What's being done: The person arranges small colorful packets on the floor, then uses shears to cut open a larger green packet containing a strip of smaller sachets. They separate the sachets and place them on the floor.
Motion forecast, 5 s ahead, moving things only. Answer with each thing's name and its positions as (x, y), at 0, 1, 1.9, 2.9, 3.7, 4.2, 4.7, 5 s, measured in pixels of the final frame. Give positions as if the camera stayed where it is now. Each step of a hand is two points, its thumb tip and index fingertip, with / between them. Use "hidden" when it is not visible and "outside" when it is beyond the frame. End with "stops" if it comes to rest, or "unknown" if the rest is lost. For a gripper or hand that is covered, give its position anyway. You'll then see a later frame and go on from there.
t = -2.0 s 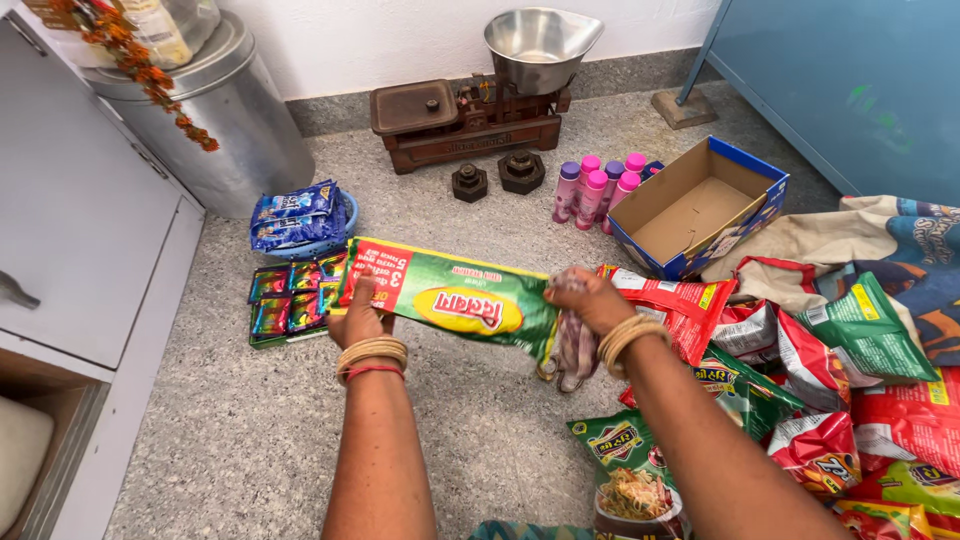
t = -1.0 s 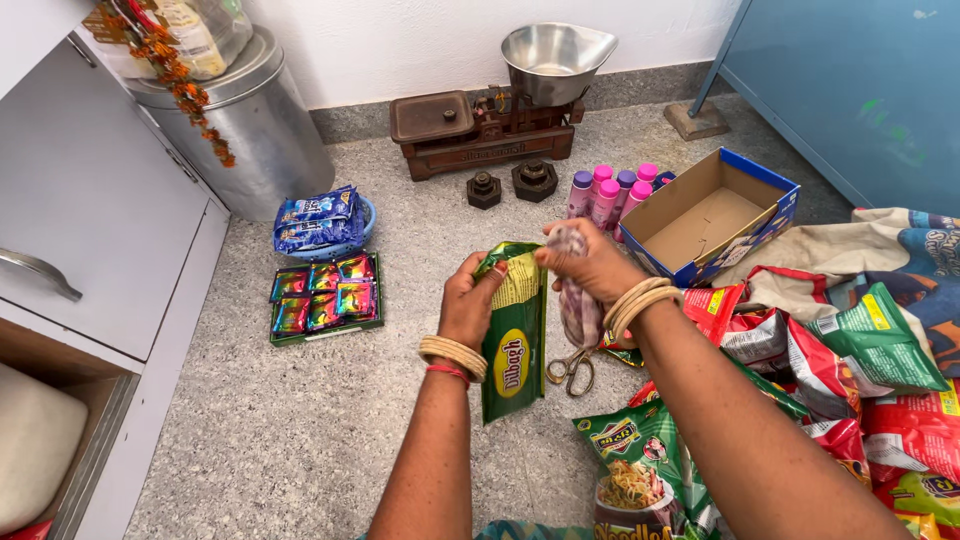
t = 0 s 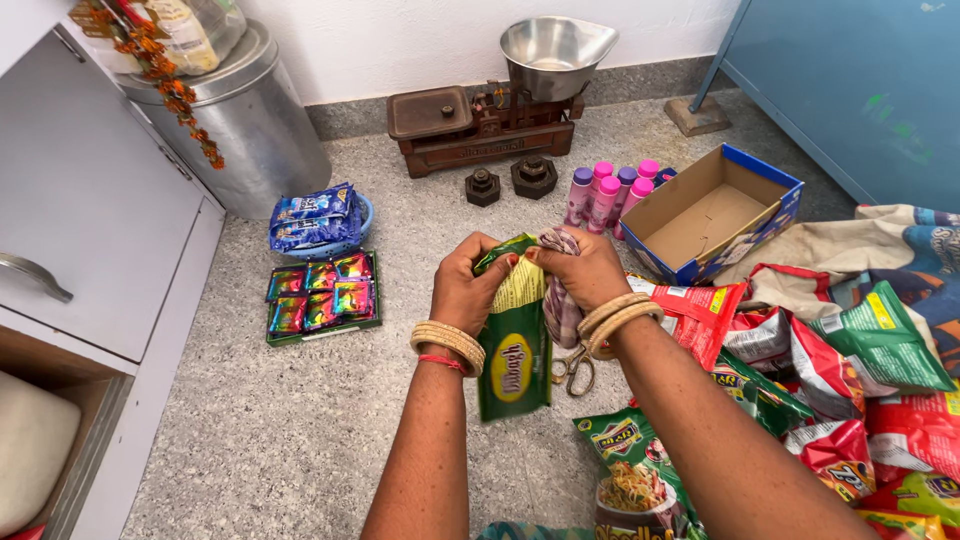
large green and yellow Dilbagh packet: (513, 330) (504, 308) (519, 312) (516, 320) (514, 327) (516, 362) (500, 329) (485, 269)
purple and white cloth rag: (561, 297) (544, 309) (554, 308) (554, 308) (551, 316) (581, 372) (589, 400) (600, 373)
large metal shears with brass handles: (578, 361) (578, 361) (578, 361) (578, 361) (578, 361) (578, 361) (571, 329) (566, 296)
left hand: (514, 258)/(508, 260) (495, 252)/(495, 253) (504, 266)/(498, 262) (511, 267)/(510, 265) (513, 264)/(508, 264) (504, 283)/(499, 287) (484, 266)/(482, 272) (447, 253)/(445, 257)
right hand: (532, 254)/(534, 253) (524, 262)/(526, 252) (523, 274)/(529, 266) (530, 271)/(539, 263) (528, 269)/(534, 264) (569, 363)/(590, 363) (571, 375)/(591, 373) (563, 327)/(578, 341)

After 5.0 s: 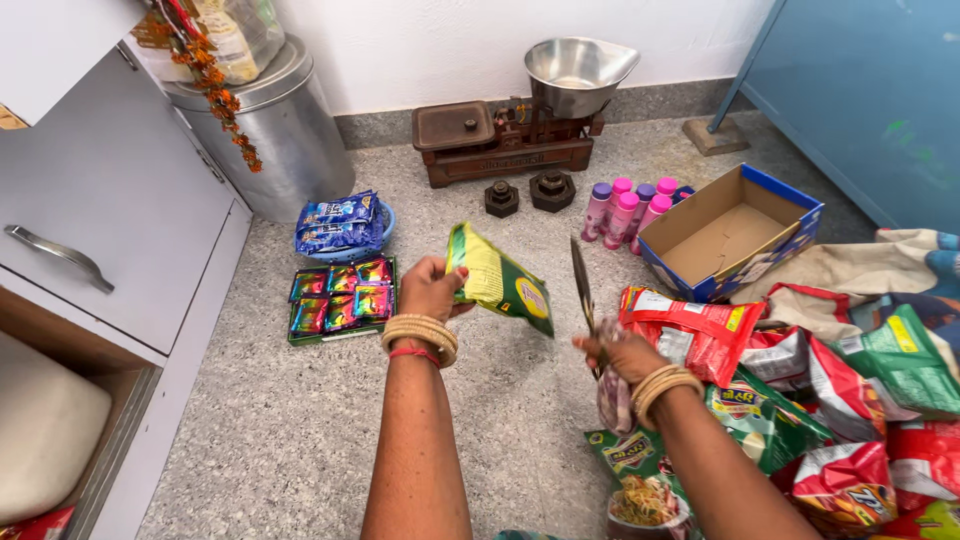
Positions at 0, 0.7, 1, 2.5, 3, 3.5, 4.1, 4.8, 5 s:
large green and yellow Dilbagh packet: (501, 282) (491, 260) (512, 235) (479, 160) (522, 166) (523, 179) (543, 182) stops
purple and white cloth rag: (612, 390) (593, 407) (594, 410) (640, 394) (621, 395) (596, 400) (583, 394) stops
large metal shears with brass handles: (588, 312) (544, 294) (533, 299) (518, 295) (526, 276) (528, 275) (530, 270) (514, 260) (515, 265)
left hand: (464, 266)/(462, 269) (469, 255)/(467, 256) (455, 237)/(460, 238) (418, 171)/(423, 171) (461, 175)/(456, 177) (471, 181)/(467, 183) (481, 186)/(477, 191) (474, 185)/(474, 190) (473, 184)/(473, 190)
right hand: (576, 342)/(591, 357) (539, 353)/(542, 360) (552, 343)/(551, 369) (589, 348)/(592, 370) (574, 336)/(579, 364) (552, 335)/(556, 366) (558, 317)/(551, 353) (548, 317)/(549, 348) (545, 319)/(551, 349)

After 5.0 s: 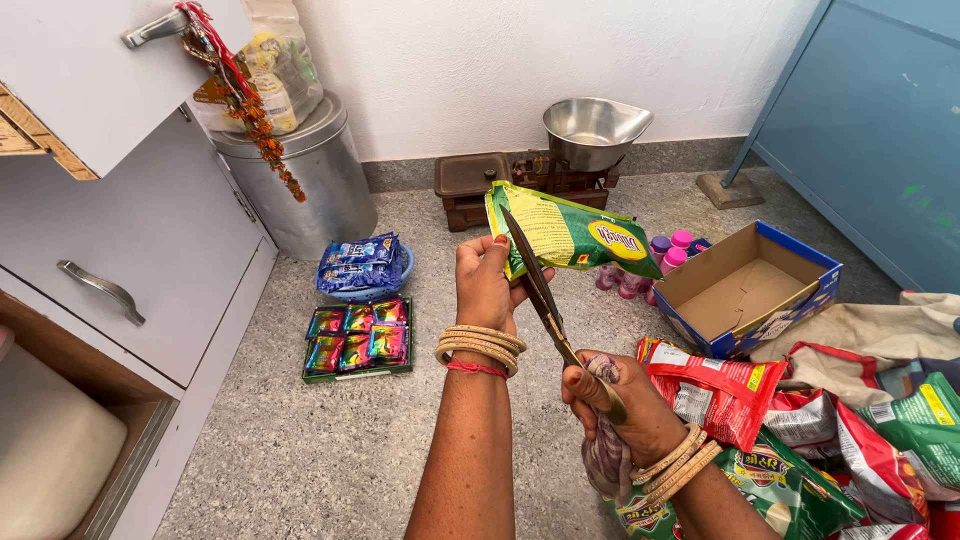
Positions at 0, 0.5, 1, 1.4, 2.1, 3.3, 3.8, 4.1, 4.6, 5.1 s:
large green and yellow Dilbagh packet: (567, 234) (583, 250) (583, 251) (587, 260) (514, 254) (596, 330) (590, 367) (592, 358) (583, 361) (570, 390)
purple and white cloth rag: (606, 442) (600, 440) (599, 438) (597, 432) (696, 419) (630, 376) (625, 383) (624, 386) (621, 391) (621, 402)
large metal shears with brass handles: (554, 327) (558, 310) (556, 316) (558, 306) (595, 342) (616, 259) (629, 266) (629, 269) (628, 272) (610, 284)
left hand: (500, 235)/(499, 240) (520, 249)/(518, 251) (519, 250)/(519, 252) (528, 256)/(529, 260) (467, 257)/(465, 257) (565, 300)/(558, 300) (594, 316)/(580, 317) (588, 332)/(577, 325) (578, 330)/(569, 329) (580, 318)/(578, 317)
right hand: (568, 370)/(572, 400) (579, 352)/(568, 389) (570, 353)/(565, 390) (570, 338)/(564, 379) (622, 403)/(659, 404) (605, 322)/(606, 321) (610, 315)/(612, 318) (611, 320)/(609, 321) (609, 325)/(609, 328) (603, 341)/(598, 342)

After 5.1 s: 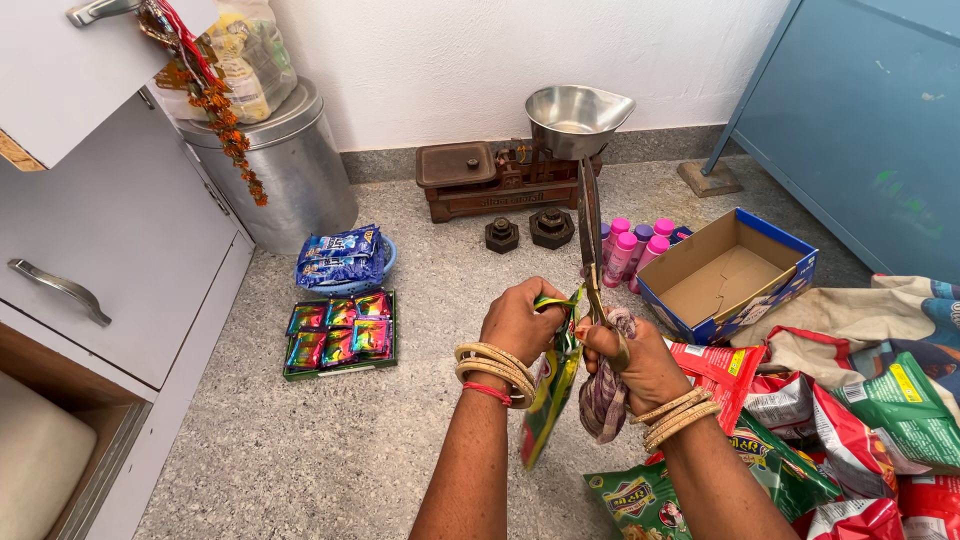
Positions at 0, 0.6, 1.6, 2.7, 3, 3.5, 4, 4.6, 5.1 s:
large green and yellow Dilbagh packet: (552, 382) (565, 375) (568, 373) (559, 384) (562, 391) (564, 396) (572, 393) (561, 379) (565, 383)
purple and white cloth rag: (603, 393) (610, 396) (618, 376) (619, 389) (616, 391) (618, 389) (620, 385) (615, 382) (622, 391)
strip of green and white sachets: hidden hidden hidden hidden (556, 359) (557, 356) (573, 360) (573, 356) (578, 365)
left hand: (561, 309)/(559, 308) (559, 301)/(558, 304) (560, 305)/(561, 309) (589, 327)/(570, 327) (562, 318)/(558, 322) (564, 321)/(554, 329) (559, 320)/(560, 329) (559, 314)/(557, 323) (566, 319)/(567, 327)

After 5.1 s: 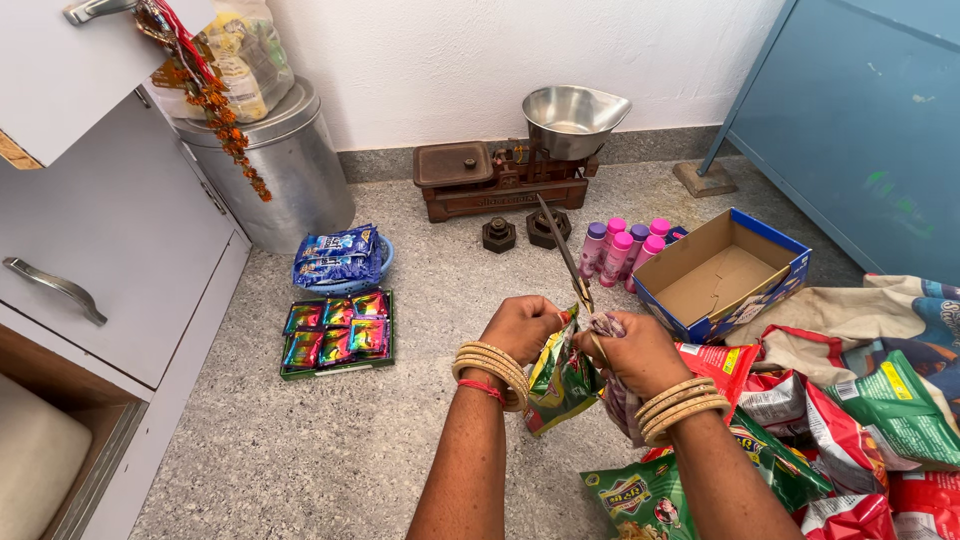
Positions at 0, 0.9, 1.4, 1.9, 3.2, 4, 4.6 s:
large green and yellow Dilbagh packet: (561, 382) (574, 391) (607, 395) (572, 429) (542, 406) stops
purple and white cloth rag: (618, 390) (669, 372) (674, 349) (667, 343) (655, 365) (645, 358) (638, 362)
large metal shears with brass handles: (579, 285) (625, 258) (643, 245) (626, 233) (597, 255) (624, 236) (617, 242)
strip of green and white sachets: (574, 364) (604, 344) (624, 323) (612, 324) (560, 317) stops
left hand: (562, 319)/(563, 327) (565, 329)/(557, 334) (587, 329)/(570, 330) (573, 335)/(553, 333) (563, 290)/(560, 294) (563, 282)/(557, 288) (566, 283)/(563, 285)
right hand: (580, 340)/(586, 346) (630, 316)/(632, 319) (641, 283)/(637, 289) (633, 274)/(629, 276) (603, 306)/(607, 314) (610, 292)/(609, 293) (608, 296)/(607, 298)

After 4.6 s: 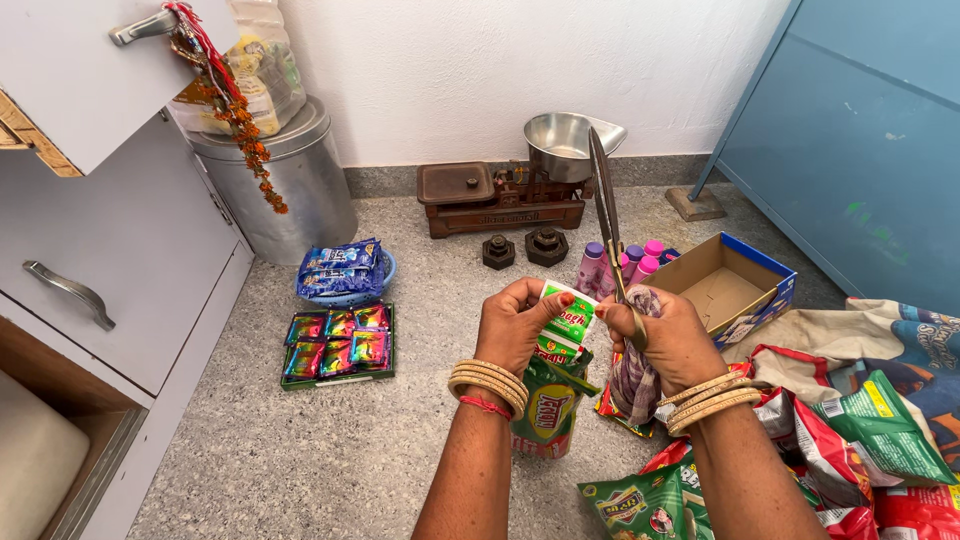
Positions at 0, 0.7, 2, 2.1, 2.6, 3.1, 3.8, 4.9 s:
large green and yellow Dilbagh packet: (547, 409) (552, 404) (541, 398) (543, 401) (543, 399) (534, 388) (516, 387) (521, 396)
purple and white cloth rag: (633, 372) (628, 371) (615, 374) (615, 374) (620, 373) (587, 406) (577, 446) (555, 435)
large metal shears with brass handles: (614, 258) (603, 254) (597, 258) (598, 259) (598, 264) (576, 302) (566, 376) (555, 441)
strip of green and white sachets: (564, 322) (563, 322) (551, 324) (555, 327) (552, 322) (523, 309) (510, 308) (524, 318)
left hand: (566, 296)/(563, 298) (566, 290)/(566, 295) (562, 298)/(563, 304) (567, 300)/(568, 305) (559, 298)/(560, 303) (522, 278)/(525, 281) (511, 280)/(515, 285) (527, 293)/(530, 297)
right hand: (605, 309)/(603, 311) (591, 313)/(597, 315) (587, 312)/(588, 317) (585, 311)/(589, 317) (590, 312)/(590, 319) (561, 342)/(563, 350) (551, 410)/(568, 423) (547, 390)/(561, 393)

